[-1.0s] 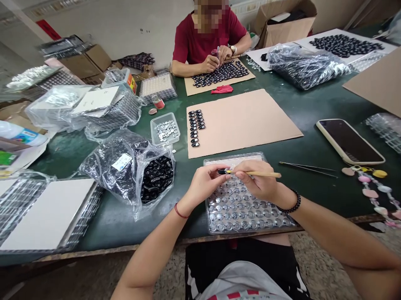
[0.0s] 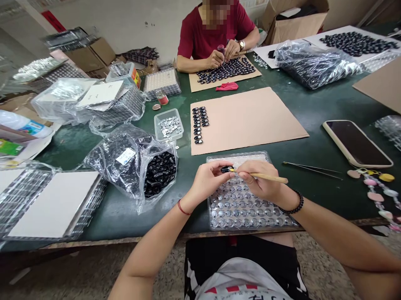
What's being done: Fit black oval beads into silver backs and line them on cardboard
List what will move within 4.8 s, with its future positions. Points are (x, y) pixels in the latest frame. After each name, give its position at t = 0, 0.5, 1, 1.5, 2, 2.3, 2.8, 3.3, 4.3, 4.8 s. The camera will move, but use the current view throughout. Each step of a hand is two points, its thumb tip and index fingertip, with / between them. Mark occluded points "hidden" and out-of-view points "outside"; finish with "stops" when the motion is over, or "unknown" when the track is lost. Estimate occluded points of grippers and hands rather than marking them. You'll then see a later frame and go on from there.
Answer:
wooden pick-up stick: (259, 176) (252, 149) (242, 155) (243, 156) (240, 155) (244, 155) (252, 152) (236, 140) hidden hidden
black oval bead: (226, 169) (227, 170) (227, 169) (232, 166) (227, 165) (229, 163) (232, 159) (225, 151) hidden hidden
left hand: (236, 174)/(234, 166) (236, 174)/(235, 167) (236, 176)/(235, 163) (228, 174)/(231, 169) (226, 171)/(228, 164) (226, 171)/(225, 170) (219, 161)/(220, 164) (174, 159)/(169, 155) (166, 153)/(167, 155) (186, 142)/(190, 150)
right hand: (240, 174)/(236, 178) (246, 149)/(244, 162) (232, 169)/(227, 161) (230, 168)/(228, 156) (229, 165)/(228, 162) (231, 163)/(230, 162) (239, 159)/(238, 156) (227, 147)/(227, 146) unknown

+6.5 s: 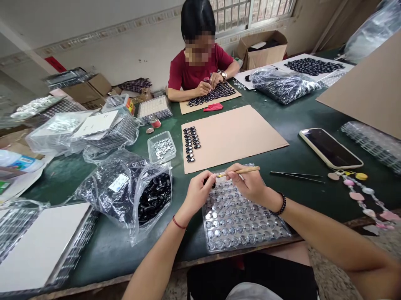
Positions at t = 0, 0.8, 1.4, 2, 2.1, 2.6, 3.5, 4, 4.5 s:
wooden pick-up stick: (239, 171) (251, 161) (241, 180) (240, 179) (239, 179) (235, 186) (229, 166) (231, 165) (220, 146)
black oval bead: hidden hidden (212, 180) (215, 180) (215, 181) (215, 178) (216, 176) (220, 175) (211, 156)
left hand: (215, 174)/(213, 184) (179, 157)/(180, 155) (223, 182)/(222, 175) (223, 183)/(223, 172) (223, 183)/(223, 173) (219, 178)/(223, 174) (220, 177)/(219, 174) (201, 170)/(202, 171) (208, 177)/(212, 169)
right hand: (230, 173)/(226, 178) (247, 159)/(237, 164) (230, 183)/(222, 185) (229, 180)/(225, 185) (229, 180)/(224, 184) (224, 185)/(220, 187) (220, 177)/(218, 179) (221, 175)/(222, 174) (212, 156)/(212, 155)

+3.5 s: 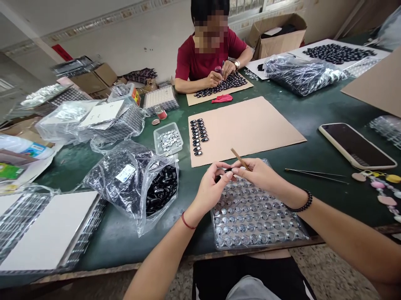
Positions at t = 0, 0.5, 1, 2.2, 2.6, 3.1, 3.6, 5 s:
wooden pick-up stick: (241, 160) (244, 159) (231, 138) (207, 135) (226, 161) (246, 166) (243, 175) (263, 150)
black oval bead: (227, 170) (231, 169) (222, 148) (204, 144) stops
left hand: (232, 172)/(230, 168) (211, 163)/(212, 164) (219, 171)/(222, 163) (216, 165)/(223, 168) (200, 155)/(200, 162) (221, 168)/(222, 166) (225, 174)/(227, 179) (203, 158)/(202, 164)
right hand: (231, 171)/(228, 173) (232, 169)/(233, 168) (222, 149)/(222, 148) (206, 140)/(207, 142) (217, 165)/(221, 173) (235, 170)/(231, 175) (233, 176)/(228, 179) (249, 152)/(244, 157)

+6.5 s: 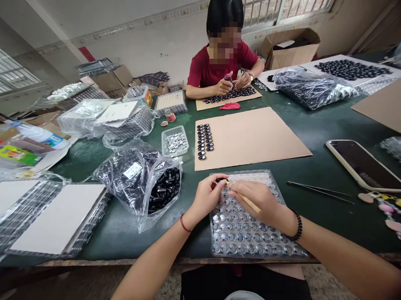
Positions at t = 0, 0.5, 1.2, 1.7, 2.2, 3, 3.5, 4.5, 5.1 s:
wooden pick-up stick: (243, 197) (239, 176) (212, 149) (208, 150) (209, 146) (246, 177) (243, 181) (255, 173) (257, 170)
black oval bead: (221, 181) (225, 181) (209, 155) hidden hidden (211, 152) stops
black oval bead: hidden hidden (175, 173) (178, 162) (184, 163) hidden hidden (212, 178) (211, 177)
left hand: (226, 180)/(228, 177) (227, 180)/(231, 178) (171, 162)/(171, 159) (177, 161)/(179, 156) (183, 158)/(186, 159) (227, 183)/(229, 182) (226, 186)/(230, 184) (221, 177)/(222, 175) (222, 172)/(219, 178)
right hand: (232, 195)/(229, 197) (230, 184)/(232, 180) (214, 152)/(210, 153) (211, 153)/(212, 154) (209, 150)/(212, 154) (233, 181)/(231, 183) (233, 186)/(231, 188) (247, 171)/(243, 176) (247, 170)/(246, 173)

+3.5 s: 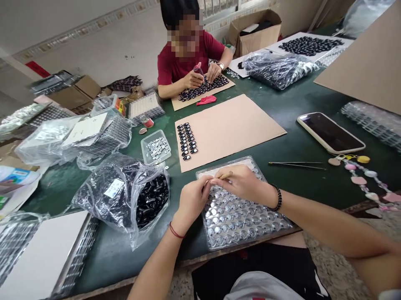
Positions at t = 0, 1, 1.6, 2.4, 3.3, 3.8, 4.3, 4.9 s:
wooden pick-up stick: (224, 176) (232, 166) (233, 162) (232, 175) (230, 187) (233, 162) (226, 168) (195, 154)
black oval bead: hidden (195, 179) (195, 178) (210, 179) (212, 180) (212, 182) (212, 180) (194, 160)
left hand: (211, 183)/(215, 180) (204, 176)/(206, 173) (204, 171)/(203, 177) (220, 183)/(218, 175) (213, 177)/(217, 175) (212, 180)/(218, 177) (212, 181)/(212, 172) (161, 201)/(161, 194)
right hand: (215, 183)/(215, 184) (224, 165)/(223, 171) (224, 164)/(225, 167) (221, 178)/(222, 182) (219, 190)/(219, 191) (227, 157)/(230, 171) (213, 180)/(215, 177) (197, 159)/(196, 159)

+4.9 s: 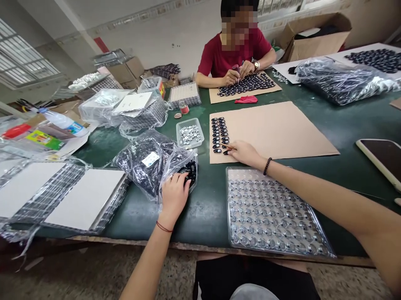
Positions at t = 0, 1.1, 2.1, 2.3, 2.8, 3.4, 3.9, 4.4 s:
wooden pick-up stick: (228, 148) (287, 151) (271, 171) (277, 171) (278, 172) (278, 170) (289, 165) (303, 155)
left hand: (189, 181)/(188, 175) (193, 165)/(196, 168) (223, 152)/(225, 151) (239, 157)/(238, 161) (253, 174)/(250, 173) (244, 163)/(244, 168) (248, 164)/(248, 163) (216, 140)/(217, 142)
right hand: (229, 152)/(227, 152) (278, 153)/(272, 158) (261, 172)/(259, 181) (267, 169)/(259, 174) (266, 173)/(259, 174) (268, 171)/(263, 170) (277, 163)/(272, 168) (289, 154)/(283, 157)

